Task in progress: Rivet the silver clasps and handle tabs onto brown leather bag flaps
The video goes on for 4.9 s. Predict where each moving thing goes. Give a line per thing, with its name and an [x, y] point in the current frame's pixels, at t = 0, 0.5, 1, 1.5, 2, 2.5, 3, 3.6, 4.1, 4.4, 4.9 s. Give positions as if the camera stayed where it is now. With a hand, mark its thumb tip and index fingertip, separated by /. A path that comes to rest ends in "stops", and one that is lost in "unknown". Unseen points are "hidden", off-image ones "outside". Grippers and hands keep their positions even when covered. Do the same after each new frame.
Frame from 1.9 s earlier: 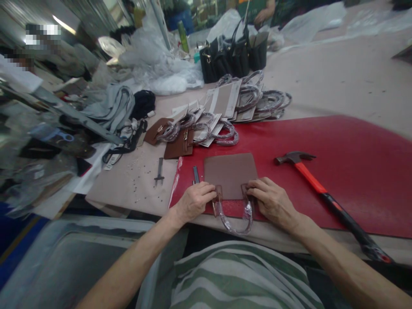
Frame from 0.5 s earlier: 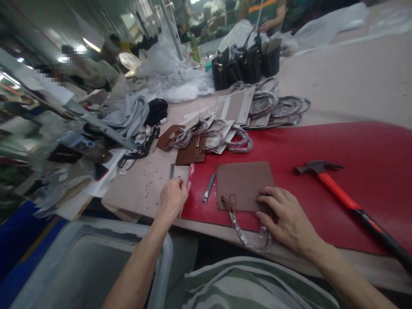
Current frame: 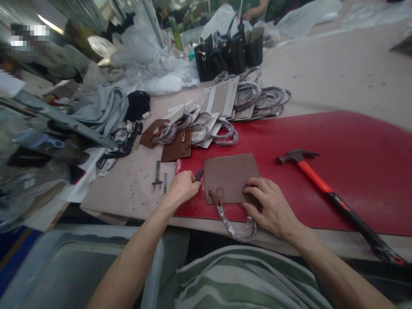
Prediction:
red and black claw hammer: [324, 187] [324, 187] [324, 187] [324, 187] [324, 187] [324, 187] [324, 187] [323, 186] [328, 186] [295, 215] [296, 187]
flat dark metal punch: [199, 176] [204, 175] [219, 175] [215, 188] [221, 196] [223, 195] [225, 194] [229, 196] stops
left hand: [197, 183]/[194, 185] [208, 177]/[204, 178] [222, 188]/[222, 181] [220, 197]/[219, 192] [225, 200]/[226, 196] [227, 200]/[229, 196] [227, 199]/[231, 197] [231, 201]/[234, 198] stops
right hand: [246, 201]/[244, 195] [246, 201]/[247, 187] [248, 195]/[253, 182] [253, 205]/[265, 193] [253, 206]/[266, 197] [253, 206]/[266, 198] [254, 207]/[266, 198] [318, 190]/[333, 190] [320, 186]/[322, 207] [312, 230]/[325, 239] [291, 195]/[304, 207]

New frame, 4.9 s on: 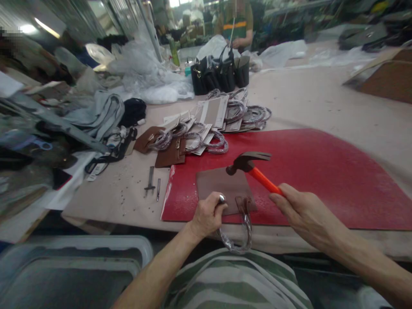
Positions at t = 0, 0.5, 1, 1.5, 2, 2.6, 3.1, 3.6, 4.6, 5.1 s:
red and black claw hammer: [274, 189] [252, 187] [252, 186] [252, 186] [253, 186] [312, 210] [292, 194] [283, 187] stops
flat dark metal punch: [222, 199] [215, 205] [216, 203] [220, 201] [224, 197] [229, 198] [230, 199] [228, 199] [139, 180] [134, 194]
left hand: [223, 205]/[226, 202] [218, 205]/[220, 202] [221, 204]/[222, 200] [224, 202]/[227, 200] [227, 201]/[230, 198] [228, 203]/[232, 200] [228, 204]/[232, 201] [228, 203]/[231, 201] [143, 187]/[144, 188] [155, 186]/[154, 190]
right hand: [270, 196]/[281, 206] [247, 192]/[254, 194] [247, 193]/[254, 195] [247, 194]/[254, 195] [247, 193]/[253, 194] [294, 210]/[306, 224] unknown

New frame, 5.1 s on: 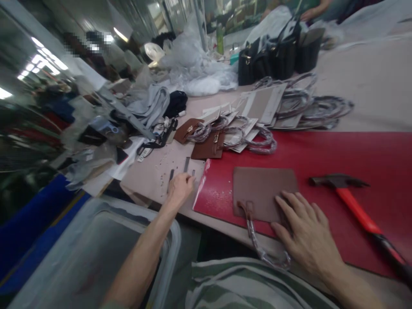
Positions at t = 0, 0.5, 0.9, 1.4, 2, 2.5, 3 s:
thin round metal punch: [193, 174] [190, 174] [190, 175] [195, 175] [208, 174] [257, 197] [260, 198]
left hand: [190, 178]/[188, 181] [194, 179]/[190, 177] [192, 179]/[189, 178] [193, 180]/[192, 180] [212, 172]/[208, 169] [263, 193]/[256, 195] [262, 198]/[262, 199]

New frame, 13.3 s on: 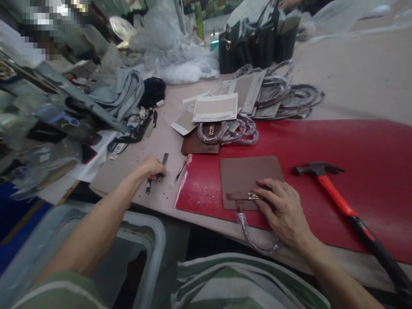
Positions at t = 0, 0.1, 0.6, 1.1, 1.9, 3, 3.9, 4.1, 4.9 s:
red and black claw hammer: [344, 208] [344, 208] [344, 208] [344, 208] [344, 208] [344, 208] hidden hidden [391, 230]
two-pronged metal punch: [163, 165] [164, 165] [202, 190] [202, 193] [220, 194] [227, 191] [235, 193] stops
left hand: [169, 172]/[162, 170] [170, 171]/[163, 171] [208, 195]/[208, 192] [209, 198]/[210, 194] [226, 199]/[227, 195] [229, 198]/[233, 194] [232, 199]/[239, 196] stops

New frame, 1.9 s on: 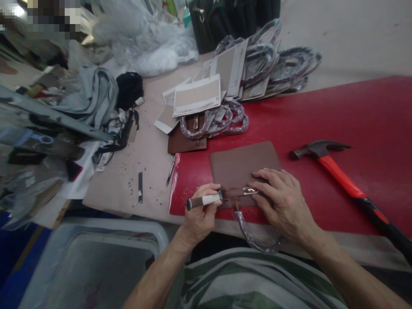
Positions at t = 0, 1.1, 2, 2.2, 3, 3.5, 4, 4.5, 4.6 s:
brown leather flap with silver clasp: [246, 173] [246, 173] [246, 173] [246, 173] [246, 173] [246, 173] [246, 176] [235, 172] [235, 172]
red and black claw hammer: [351, 189] [351, 189] hidden hidden outside [360, 185] [366, 198] stops
two-pronged metal punch: [205, 201] [210, 200] [226, 190] [228, 186] [226, 185] [223, 190] [201, 189] [235, 187] [239, 189]
left hand: [218, 200]/[218, 195] [221, 199]/[224, 194] [225, 198]/[231, 195] [226, 199]/[231, 195] [225, 197]/[231, 193] [224, 198]/[229, 194] [215, 194]/[217, 189] [247, 193]/[250, 189] [251, 194]/[254, 192]

